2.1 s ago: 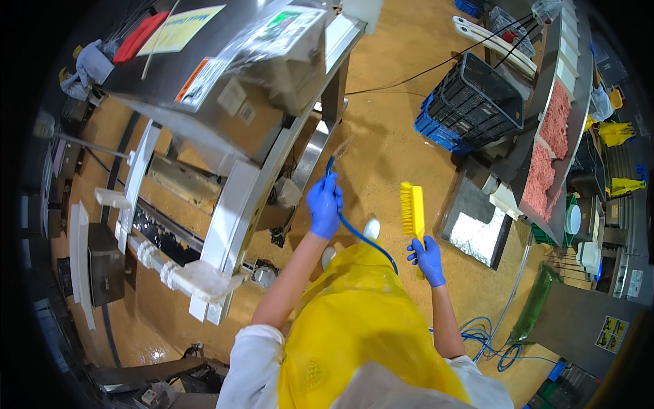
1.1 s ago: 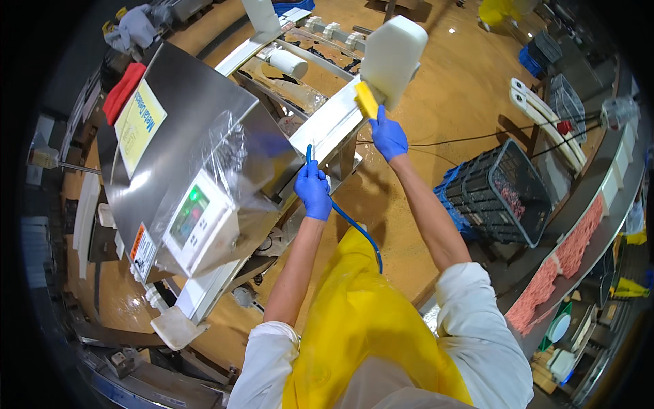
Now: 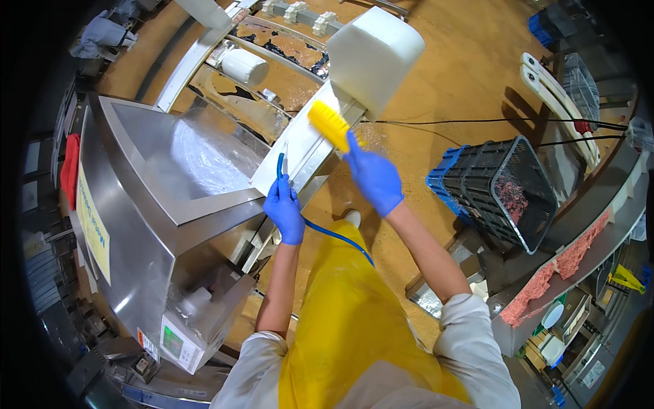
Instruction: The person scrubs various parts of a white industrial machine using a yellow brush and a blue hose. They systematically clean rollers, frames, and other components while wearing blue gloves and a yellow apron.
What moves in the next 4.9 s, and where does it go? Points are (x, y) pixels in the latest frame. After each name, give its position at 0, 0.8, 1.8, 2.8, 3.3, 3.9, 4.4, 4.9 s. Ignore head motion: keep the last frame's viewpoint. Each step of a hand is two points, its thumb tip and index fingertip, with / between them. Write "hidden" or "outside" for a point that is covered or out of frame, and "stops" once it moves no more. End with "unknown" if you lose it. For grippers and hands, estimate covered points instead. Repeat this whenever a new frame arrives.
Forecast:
yellow scrub brush: (335, 131) (366, 132) (391, 186) (347, 172) (340, 178) (362, 229) (377, 225) (373, 227)
blue water hose: (315, 227) (353, 221) (372, 240) (361, 216) (333, 238) (316, 224) (317, 223) (305, 212)
left hand: (283, 177)/(289, 176) (320, 170)/(322, 166) (331, 205)/(334, 204) (330, 185)/(331, 183) (311, 202)/(311, 200) (280, 197)/(282, 197) (275, 195)/(277, 196) (256, 185)/(259, 188)
right hand: (345, 163)/(348, 141) (378, 169)/(380, 146) (391, 190)/(385, 194) (349, 172)/(351, 168) (332, 185)/(335, 181) (365, 238)/(366, 234) (379, 234)/(380, 230) (376, 237)/(376, 234)

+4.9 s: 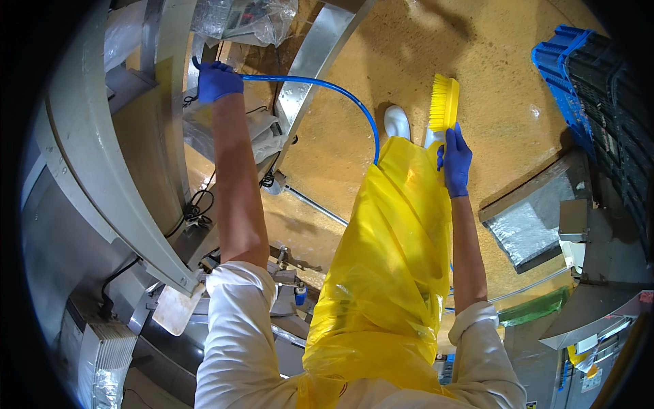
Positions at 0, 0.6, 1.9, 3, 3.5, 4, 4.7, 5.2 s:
yellow scrub brush: (446, 110) (446, 114) (443, 115) (439, 115) (445, 113) (342, 18) hidden hidden
blue water hose: (312, 82) (310, 53) (297, 93) (310, 77) (322, 80) (227, 87) (114, 345) hidden
left hand: (209, 60)/(212, 64) (215, 25)/(216, 28) (202, 77)/(206, 81) (225, 34)/(232, 39) (257, 24)/(261, 28) (234, 102)/(251, 91) unknown
right hand: (450, 132)/(451, 123) (450, 136)/(452, 128) (449, 136)/(451, 129) (446, 139)/(448, 130) (452, 138)/(456, 127) (355, 74)/(351, 65) unknown

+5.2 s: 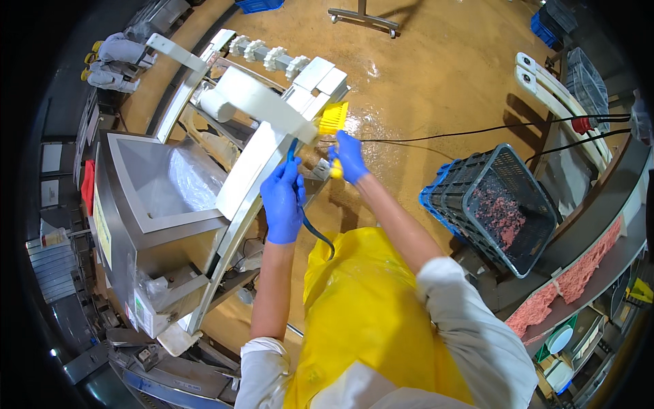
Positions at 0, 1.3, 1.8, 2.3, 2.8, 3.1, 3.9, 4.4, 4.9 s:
yellow scrub brush: (334, 125) (308, 65) (288, 73) (326, 87) (367, 107) (289, 188) (239, 200) (256, 231) (262, 214)
blue water hose: (308, 225) (312, 131) (293, 229) (268, 219) (274, 250) (262, 234) (243, 256) (233, 275) (241, 266)
left hand: (293, 164)/(301, 162) (317, 137)/(322, 136) (264, 176)/(272, 177) (251, 147)/(258, 151) (263, 191)/(271, 194) (261, 243)/(266, 243) (243, 265)/(250, 262) (234, 285)/(238, 282) (242, 276)/(248, 272)
right hand: (337, 137)/(330, 142) (326, 88)/(320, 75) (293, 70)/(297, 68) (308, 94)/(304, 90) (376, 121)/(382, 105) (319, 201)/(311, 179) (247, 202)/(263, 196) (283, 253)/(271, 237) (290, 229)/(281, 209)

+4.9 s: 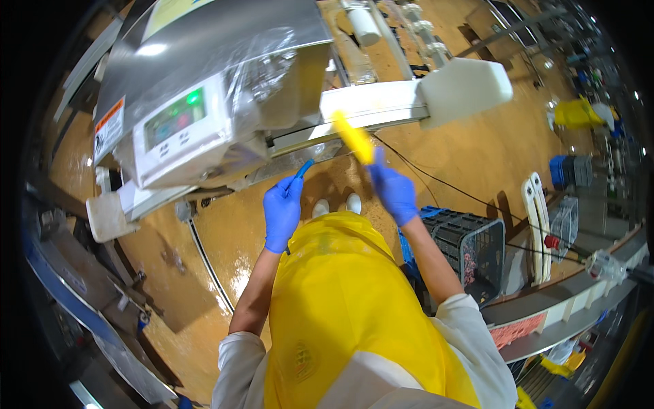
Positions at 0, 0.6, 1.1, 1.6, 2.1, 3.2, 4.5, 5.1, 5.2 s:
yellow scrub brush: (356, 140) (419, 178) (431, 139) (426, 138) (424, 121) (466, 83) (464, 151) (463, 86) (459, 93)
blue water hose: (304, 170) (348, 203) (381, 201) (392, 202) (373, 193) (384, 165) (462, 174) (463, 103) (462, 100)
left hand: (300, 181)/(301, 180) (382, 142)/(382, 146) (403, 137)/(403, 141) (408, 139)/(409, 142) (397, 122)/(397, 126) (431, 82)/(431, 88) (463, 131)/(460, 131) (469, 110)/(468, 114) (469, 107)/(468, 111)
right hand: (372, 172)/(381, 150) (416, 187)/(417, 187) (429, 166)/(438, 159) (429, 166)/(436, 160) (423, 148)/(427, 149) (464, 119)/(469, 117) (467, 168)/(459, 174) (473, 103)/(469, 106) (475, 108)/(472, 111)

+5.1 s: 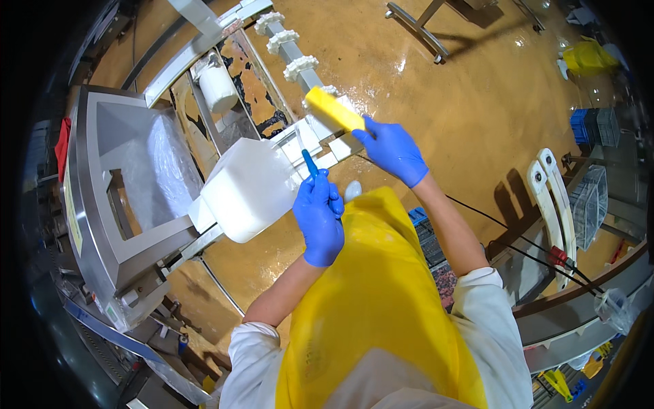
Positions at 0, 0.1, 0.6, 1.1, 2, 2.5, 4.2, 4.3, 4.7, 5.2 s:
yellow scrub brush: (338, 112) (331, 129) (312, 79) (343, 64) (343, 43) (357, 12) (239, 5) (231, 10) (232, 7) (236, 18)
blue water hose: (311, 166) (312, 158) (316, 141) (306, 127) (308, 68) (387, 182) (283, 114) stops
left hand: (320, 175)/(329, 174) (322, 167)/(331, 167) (323, 150)/(330, 151) (315, 132)/(325, 137) (320, 72)/(323, 75) (339, 61)/(333, 69) (228, 36)/(235, 42) (228, 36)/(235, 42) (225, 23)/(229, 29) (220, 22)/(230, 27)
right hand: (355, 136)/(363, 135) (359, 143)/(368, 140) (335, 92)/(345, 86) (352, 77)/(368, 78) (368, 47)/(365, 43) (380, 15)/(377, 18) (243, 0)/(235, 4) (241, 0)/(232, 4) outside (236, 4)/(240, 3)

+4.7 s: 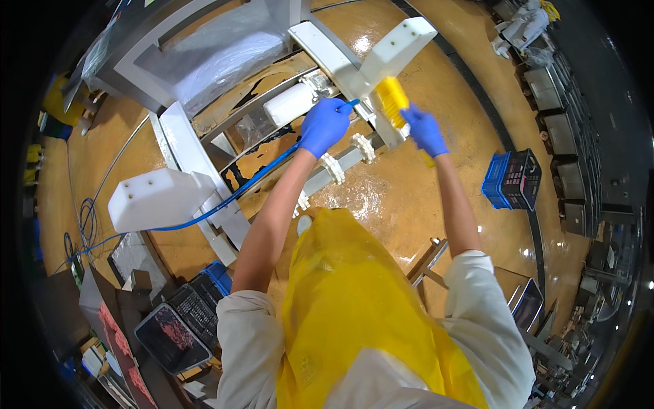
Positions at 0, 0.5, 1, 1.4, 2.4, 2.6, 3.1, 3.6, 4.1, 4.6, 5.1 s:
yellow scrub brush: (394, 104) (380, 110) (404, 120) (368, 130) (345, 189) (276, 206) (298, 219) (277, 218) (304, 224) (298, 196) (340, 223)
blue water hose: (240, 191) (240, 192) (244, 197) (241, 207) (218, 285) (208, 292) (186, 286) (179, 284) (184, 286) (191, 278) (194, 272)
left hand: (349, 109)/(347, 112) (354, 102)/(350, 112) (349, 132)/(343, 141) (340, 159)/(334, 162) (287, 228)/(284, 228) (270, 233)/(265, 232) (258, 235)/(258, 232) (247, 236)/(249, 234) (251, 234)/(252, 232) (272, 225)/(272, 221) (278, 216)/(277, 213)
right hand: (402, 122)/(408, 118) (397, 109)/(403, 111) (402, 143)/(412, 135) (373, 159)/(384, 146) (349, 213)/(353, 192) (302, 221)/(299, 197) (310, 241)/(317, 218) (294, 240)/(303, 218) (306, 240)/(315, 219) (316, 228)/(328, 210) (335, 233)/(347, 220)

